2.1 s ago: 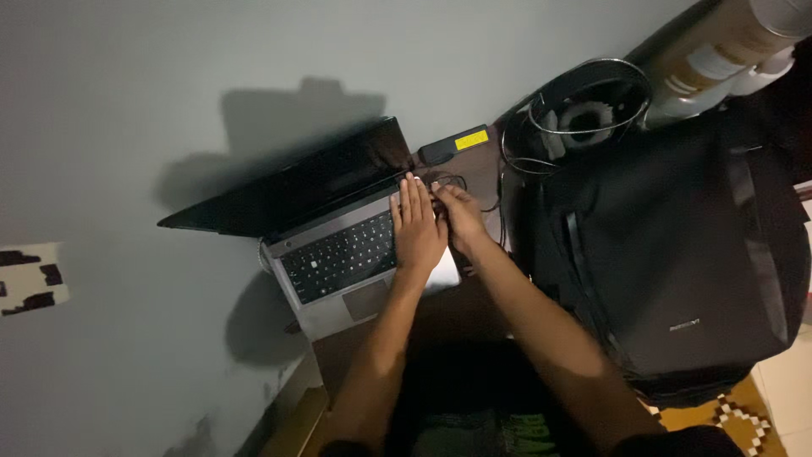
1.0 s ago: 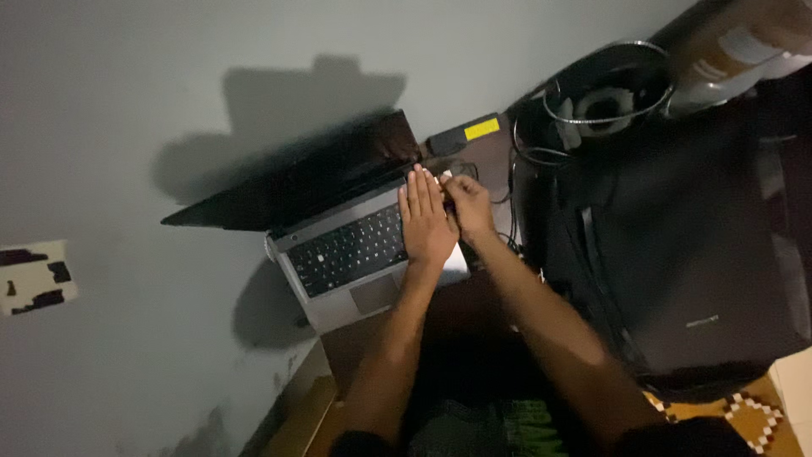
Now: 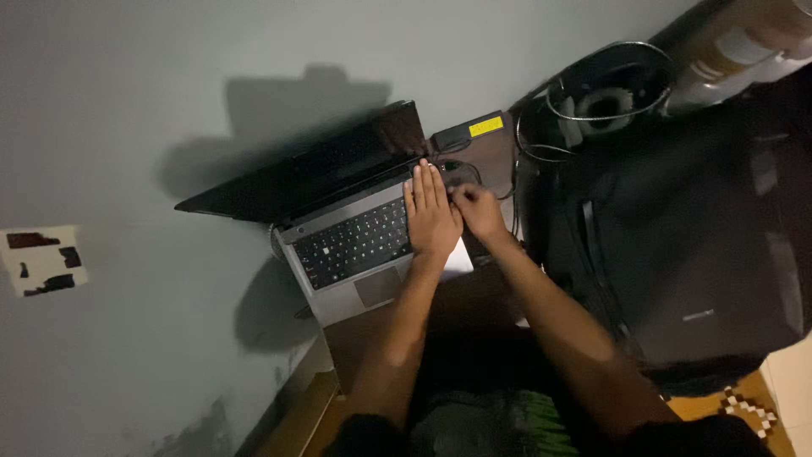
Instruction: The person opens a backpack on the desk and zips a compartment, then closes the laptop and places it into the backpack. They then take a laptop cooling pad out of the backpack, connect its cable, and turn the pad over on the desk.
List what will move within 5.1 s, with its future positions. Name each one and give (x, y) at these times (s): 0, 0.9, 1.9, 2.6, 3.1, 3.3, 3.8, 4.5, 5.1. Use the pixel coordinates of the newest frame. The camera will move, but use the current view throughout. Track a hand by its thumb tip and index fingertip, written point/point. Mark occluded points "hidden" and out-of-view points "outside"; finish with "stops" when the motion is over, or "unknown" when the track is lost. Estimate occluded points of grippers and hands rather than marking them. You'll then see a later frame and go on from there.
left hand: (451, 204)/(429, 167) (305, 284)/(307, 271) (288, 323)/(299, 317) (287, 325)/(294, 322) (284, 331)/(290, 325) (284, 326)/(295, 322) (275, 335)/(293, 326) (298, 332)/(313, 327) (274, 332)/(285, 322)
right hand: (455, 191)/(456, 197) (395, 265)/(397, 230) (310, 332)/(274, 308) (309, 326)/(273, 313) (306, 323)/(273, 313) (306, 324)/(273, 312) (310, 319)/(274, 310) (314, 325)/(274, 312) (304, 335)/(271, 295)

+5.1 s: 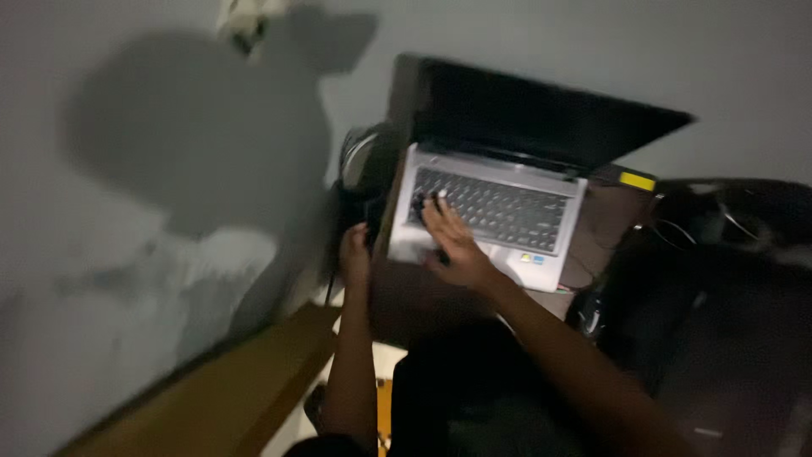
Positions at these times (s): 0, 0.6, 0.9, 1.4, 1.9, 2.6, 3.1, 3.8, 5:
grey Lenovo laptop: (501, 182) (566, 187) (616, 179) (615, 168) (605, 194) (562, 192) (535, 199) (534, 194) (532, 188)
left hand: (357, 228)/(363, 225) (447, 113)/(438, 103) (513, 59)/(500, 59) (505, 52)/(501, 49) (476, 121)/(478, 116) (430, 223)/(427, 215) (421, 240)/(415, 228) (425, 233)/(423, 230) (448, 171)/(425, 168)
right hand: (419, 256)/(425, 205) (723, 145)/(749, 125) (782, 112)/(781, 107) (781, 108)/(782, 105) (737, 179)/(741, 175) (634, 270)/(646, 254) (591, 281)/(601, 260) (578, 271)/(587, 255) (598, 210)/(590, 215)

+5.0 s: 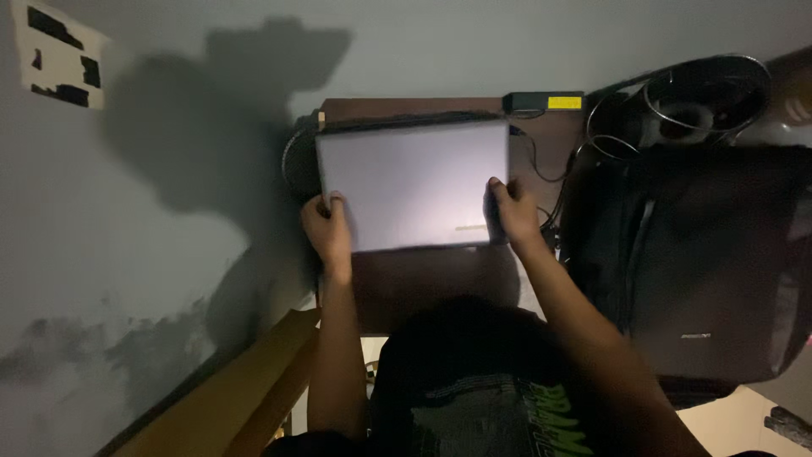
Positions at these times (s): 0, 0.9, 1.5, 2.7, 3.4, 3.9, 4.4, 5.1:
grey Lenovo laptop: (416, 184) (419, 199) (460, 227) (603, 357) (592, 377) (616, 430) (609, 414) (613, 397)
black backpack: (685, 267) (685, 267) (685, 267) (685, 267) (685, 267) (685, 267) (698, 200) (730, 192)
left hand: (337, 195)/(324, 197) (325, 219)/(320, 208) (350, 282)/(324, 252) (510, 405)/(484, 360) (629, 290)/(590, 278) (654, 337)/(636, 329) (616, 287)/(613, 291) (609, 275)/(618, 270)
right hand: (495, 179)/(498, 184) (517, 169)/(517, 174) (619, 179)/(575, 169) (709, 354)/(661, 321) (593, 431)/(572, 405) outside outside outside/(592, 445)

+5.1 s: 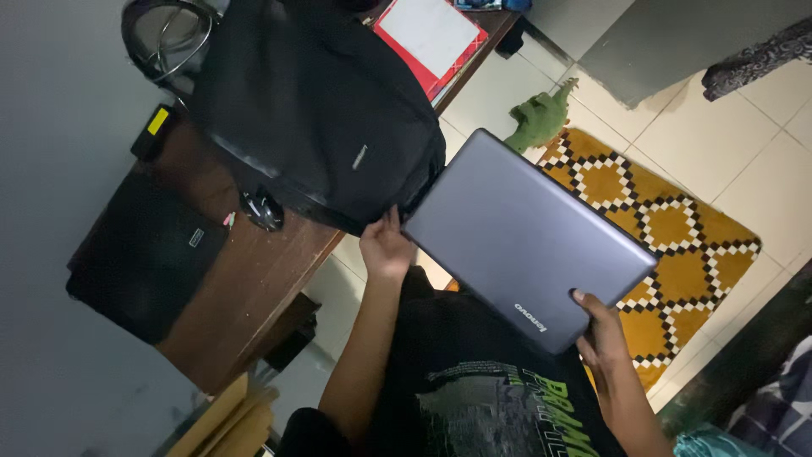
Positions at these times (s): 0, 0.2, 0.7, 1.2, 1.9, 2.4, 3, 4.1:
grey Lenovo laptop: (528, 239) (525, 235) (505, 253) (489, 247) (492, 242) (507, 242) (473, 240) (487, 223)
black backpack: (317, 114) (309, 113) (324, 106) (340, 119) (334, 124) (328, 119) (328, 124) (331, 142)
left hand: (383, 218)/(390, 201) (354, 205)/(358, 200) (357, 146)/(353, 161) (397, 140)/(394, 147) (357, 121)/(355, 124) (336, 129)/(332, 124) (342, 143)/(334, 131) (359, 224)/(350, 198)
right hand: (578, 294)/(574, 279) (577, 294)/(577, 275) (554, 296)/(551, 275) (537, 280)/(533, 263) (550, 268)/(547, 256) (576, 258)/(561, 255) (545, 243)/(540, 238) (546, 237)/(537, 226)

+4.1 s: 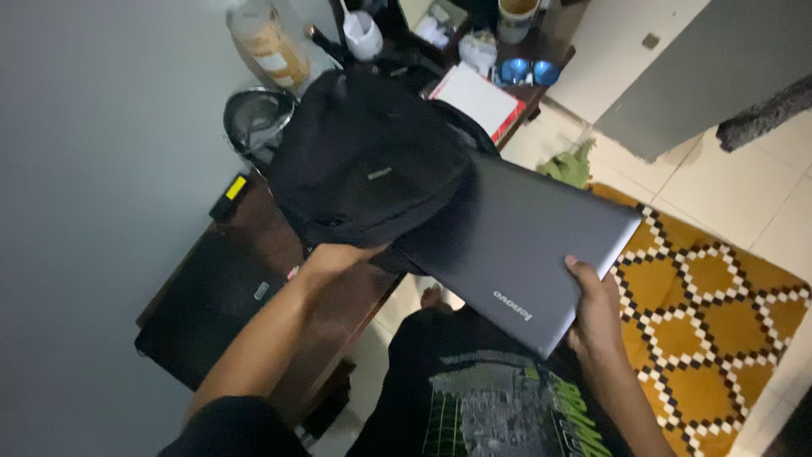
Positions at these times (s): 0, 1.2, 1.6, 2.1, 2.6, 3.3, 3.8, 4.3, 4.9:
grey Lenovo laptop: (514, 248) (500, 233) (486, 222) (482, 226) (486, 227) (509, 189) (476, 227) (488, 231) (481, 233)
black backpack: (370, 165) (385, 179) (381, 185) (388, 196) (405, 193) (407, 196) stops
left hand: (390, 243)/(384, 219) (409, 238)/(405, 219) (416, 238)/(412, 222) (424, 232)/(423, 219) (448, 263)/(445, 253) (484, 248)/(486, 228) (316, 160)/(330, 150) (338, 169)/(336, 168) (432, 211)/(398, 170)
right hand: (574, 262)/(565, 254) (514, 224)/(508, 222) (500, 205)/(504, 196) (497, 195)/(497, 192) (498, 194)/(493, 190) (505, 198)/(490, 194) (505, 202)/(492, 197) (519, 205)/(507, 201) (509, 210)/(501, 207)

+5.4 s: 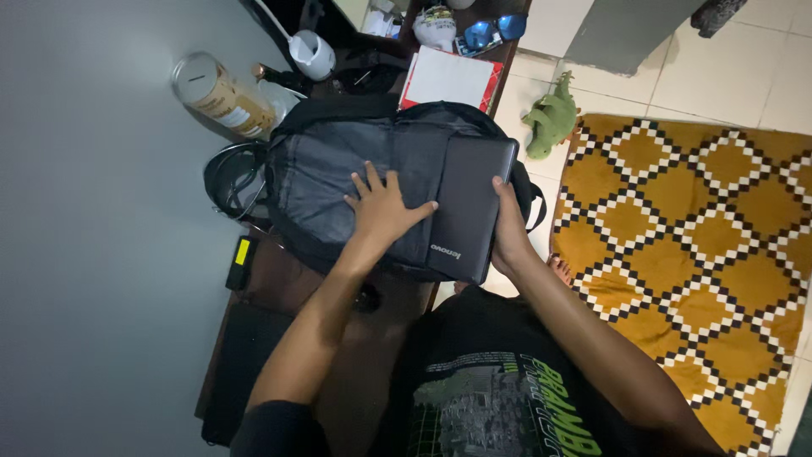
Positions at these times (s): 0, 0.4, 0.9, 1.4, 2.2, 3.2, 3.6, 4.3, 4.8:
grey Lenovo laptop: (469, 208) (449, 212) (435, 209) (422, 206) (427, 190) (491, 196) (495, 206) hidden hidden
black backpack: (381, 188) (354, 193) (351, 197) (351, 188) (358, 202) (427, 190) (433, 193) (421, 160) (401, 155)
left hand: (434, 209)/(390, 172) (398, 209)/(378, 201) (382, 209)/(368, 210) (382, 205)/(371, 208) (400, 231)/(395, 237) (459, 211)/(444, 207) (472, 213)/(456, 209) (502, 241)/(487, 212) (411, 257)/(405, 255)
right hand: (498, 178)/(482, 176) (477, 181)/(463, 177) (440, 196)/(440, 188) (417, 191)/(420, 183) (411, 203)/(417, 192) (498, 204)/(505, 173) (556, 169)/(542, 179) (531, 154)/(529, 155) (485, 161)/(520, 125)

